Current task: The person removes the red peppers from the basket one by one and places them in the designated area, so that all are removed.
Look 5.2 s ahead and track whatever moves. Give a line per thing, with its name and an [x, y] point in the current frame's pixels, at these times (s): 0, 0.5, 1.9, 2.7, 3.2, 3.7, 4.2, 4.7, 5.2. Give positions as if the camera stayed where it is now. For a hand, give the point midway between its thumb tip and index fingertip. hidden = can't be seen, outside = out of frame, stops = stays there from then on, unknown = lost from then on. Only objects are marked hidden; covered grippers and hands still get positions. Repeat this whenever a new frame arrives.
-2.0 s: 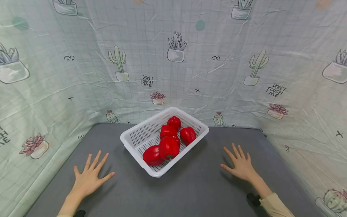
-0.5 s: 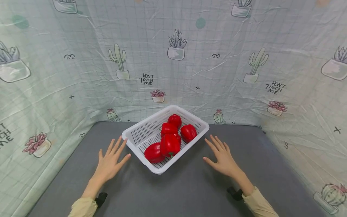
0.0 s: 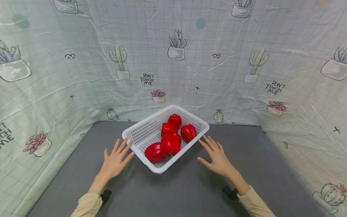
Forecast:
red bell pepper: [170, 145] [170, 145] [170, 145] [166, 147] [162, 149] [160, 153] [160, 154] [159, 153] [166, 145]
red bell pepper: [155, 153] [155, 153] [155, 153] [151, 150] [146, 145] stops
right hand: [198, 150] [187, 149] [170, 147] [167, 146] [162, 149] [161, 153] [156, 156] [156, 155] [163, 147]

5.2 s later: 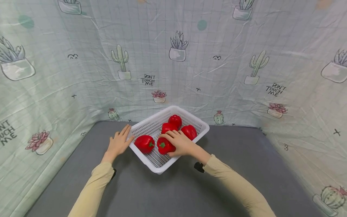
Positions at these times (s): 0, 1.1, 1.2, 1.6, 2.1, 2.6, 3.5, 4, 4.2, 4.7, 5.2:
red bell pepper: [166, 145] [194, 142] [195, 141] [197, 143] [198, 143] [200, 143] [219, 137] [224, 138] [225, 137] [224, 134] [222, 132]
right hand: [163, 147] [193, 142] [194, 141] [195, 143] [196, 144] [198, 143] [217, 137] [223, 136] [224, 135] [224, 132] [221, 130]

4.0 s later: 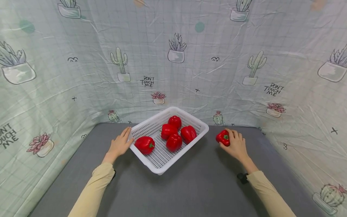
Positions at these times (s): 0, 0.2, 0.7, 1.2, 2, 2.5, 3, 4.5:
red bell pepper: [223, 138] [224, 137] [223, 134] [221, 132] [218, 130] [218, 130] [219, 131] [220, 132]
right hand: [223, 136] [223, 135] [223, 132] [221, 130] [218, 128] [218, 128] [219, 129] [185, 133]

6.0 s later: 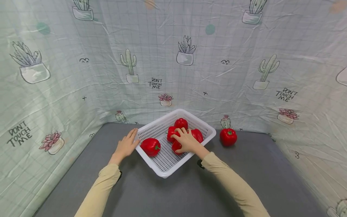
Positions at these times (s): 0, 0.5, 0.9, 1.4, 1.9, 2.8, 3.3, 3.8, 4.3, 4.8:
red bell pepper: [178, 146] [178, 146] [178, 146] [178, 146] [178, 143] [180, 139] [182, 138] [186, 141] [191, 143] [196, 143]
right hand: [173, 145] [174, 146] [175, 147] [175, 147] [176, 144] [176, 140] [176, 141] [180, 144] [185, 144] [193, 142]

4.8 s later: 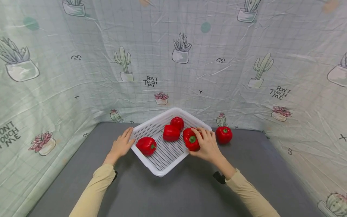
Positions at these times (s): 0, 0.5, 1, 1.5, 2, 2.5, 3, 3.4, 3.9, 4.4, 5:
red bell pepper: [192, 142] [198, 142] [205, 144] [214, 145] [223, 146] [231, 145] [238, 143] [240, 138] [241, 135] [239, 136] [238, 137]
right hand: [189, 141] [194, 142] [202, 143] [211, 145] [221, 146] [229, 144] [236, 141] [239, 136] [239, 134] [237, 135] [236, 138]

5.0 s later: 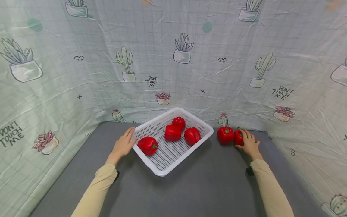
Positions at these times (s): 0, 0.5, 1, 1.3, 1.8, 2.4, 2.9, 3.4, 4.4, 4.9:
right hand: [238, 138] [237, 137] [238, 138] [235, 138] [228, 137] [211, 135] [201, 135] [196, 130] [188, 127] [187, 131]

